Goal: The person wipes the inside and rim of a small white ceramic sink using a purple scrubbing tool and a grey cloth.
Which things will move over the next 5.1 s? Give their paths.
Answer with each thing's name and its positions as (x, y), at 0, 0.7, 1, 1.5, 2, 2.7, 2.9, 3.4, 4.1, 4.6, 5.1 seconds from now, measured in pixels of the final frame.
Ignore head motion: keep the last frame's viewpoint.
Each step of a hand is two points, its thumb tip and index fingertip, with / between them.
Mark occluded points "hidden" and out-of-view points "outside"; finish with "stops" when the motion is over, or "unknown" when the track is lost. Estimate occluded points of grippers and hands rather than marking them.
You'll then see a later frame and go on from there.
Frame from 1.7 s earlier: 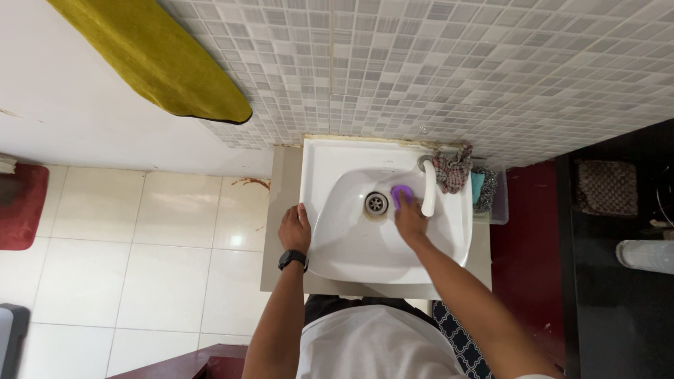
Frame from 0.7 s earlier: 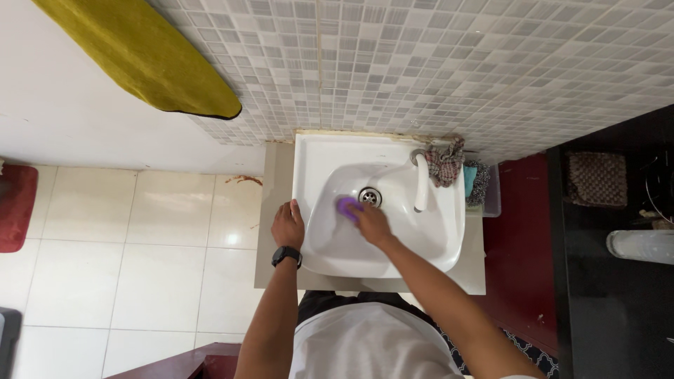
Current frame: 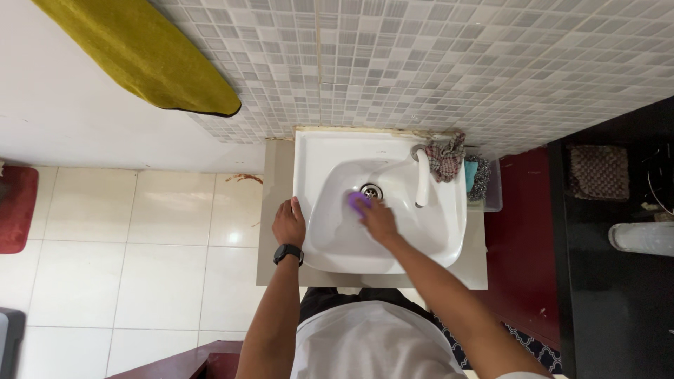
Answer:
purple scrub brush: (360, 204) (364, 216) (399, 206) (395, 212) (343, 234) (345, 231) (382, 213) (345, 226) (346, 219) (345, 208) (387, 203)
left hand: (294, 200)/(295, 204) (294, 200)/(295, 204) (298, 199)/(294, 198) (304, 202)/(289, 187) stops
right hand: (361, 220)/(356, 200) (367, 229)/(364, 212) (393, 221)/(400, 202) (399, 224)/(390, 209) (346, 244)/(343, 228) (348, 242)/(345, 225) (389, 226)/(383, 210) (344, 234)/(345, 218) (345, 225)/(348, 208) (344, 219)/(348, 201) (387, 216)/(390, 201)

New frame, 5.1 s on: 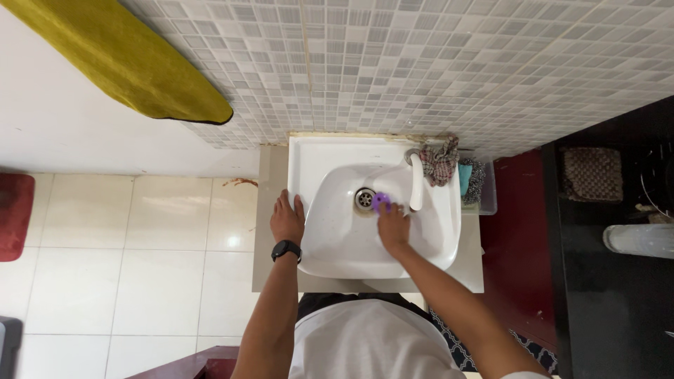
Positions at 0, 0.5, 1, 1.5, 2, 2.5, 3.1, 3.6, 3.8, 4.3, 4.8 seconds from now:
purple scrub brush: (382, 204) (362, 223) (362, 199) (360, 240) (348, 218) (391, 217) (331, 239) (388, 214) (342, 226) (398, 222) (335, 245)
right hand: (383, 218)/(385, 203) (364, 235)/(364, 215) (360, 213)/(368, 186) (361, 247)/(352, 226) (344, 230)/(349, 204) (383, 229)/(376, 215) (330, 240)/(324, 226) (386, 228)/(381, 207) (338, 236)/(333, 217) (392, 235)/(386, 222) (331, 247)/(324, 233)

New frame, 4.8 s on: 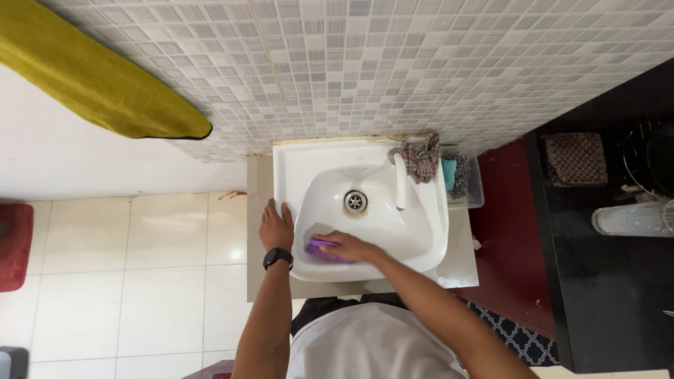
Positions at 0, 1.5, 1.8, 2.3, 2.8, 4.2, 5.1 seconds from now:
purple scrub brush: (325, 248) (326, 243) (354, 250) (334, 241) (401, 232) (390, 197) (357, 212)
right hand: (322, 250)/(314, 237) (326, 249)/(321, 232) (352, 258)/(344, 244) (332, 249)/(330, 235) (402, 242)/(392, 232) (394, 219)/(385, 199) (362, 239)/(355, 223)

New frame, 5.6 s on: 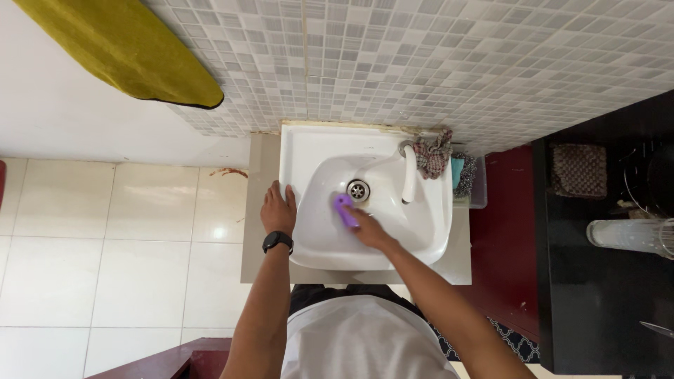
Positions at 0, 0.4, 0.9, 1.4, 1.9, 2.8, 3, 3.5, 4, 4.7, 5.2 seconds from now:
purple scrub brush: (347, 211) (370, 206) (331, 216) (358, 194) (377, 186) (352, 171) (351, 170) (335, 170) (348, 172) (340, 173) (357, 152)
right hand: (350, 229)/(343, 202) (376, 223)/(377, 198) (340, 232)/(334, 206) (359, 213)/(365, 185) (368, 201)/(393, 182) (343, 174)/(356, 174) (342, 171)/(357, 172) (328, 179)/(347, 169) (334, 177)/(359, 171) (326, 180)/(353, 169) (349, 162)/(366, 142)

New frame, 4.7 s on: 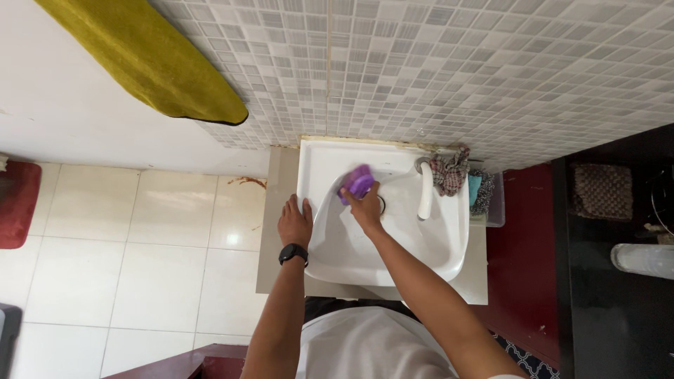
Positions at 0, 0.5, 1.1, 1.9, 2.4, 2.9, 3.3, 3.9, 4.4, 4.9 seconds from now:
purple scrub brush: (356, 184) (375, 165) (385, 163) (351, 170) (400, 164) (401, 166) (355, 171) (361, 171) (401, 171) (384, 170)
right hand: (342, 191)/(369, 181) (366, 174)/(384, 155) (369, 168)/(394, 152) (346, 181)/(360, 156) (385, 170)/(411, 154) (386, 173)/(412, 155) (348, 183)/(364, 154) (354, 184)/(373, 156) (385, 179)/(413, 160) (376, 180)/(395, 156)

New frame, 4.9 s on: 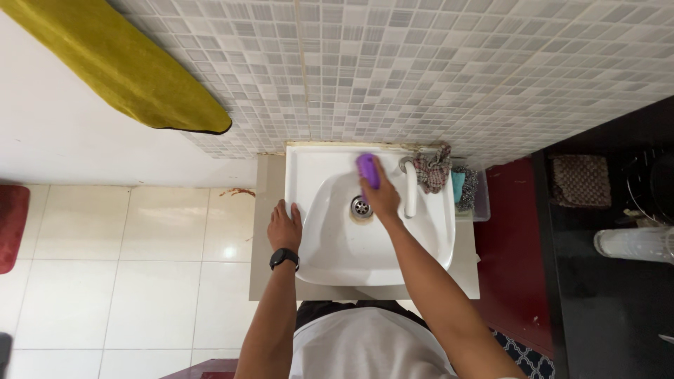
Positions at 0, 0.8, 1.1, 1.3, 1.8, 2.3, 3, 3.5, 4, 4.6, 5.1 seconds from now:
purple scrub brush: (369, 171) (372, 169) (354, 166) (352, 171) (367, 165) (386, 168) (387, 168) (352, 176) (339, 178) (328, 177) (349, 172)
right hand: (362, 180)/(379, 155) (359, 177)/(383, 157) (344, 174)/(367, 151) (342, 179)/(361, 157) (351, 175)/(377, 150) (368, 178)/(398, 157) (370, 181)/(396, 157) (344, 189)/(362, 160) (335, 195)/(348, 164) (325, 192)/(335, 160) (338, 184)/(356, 157)

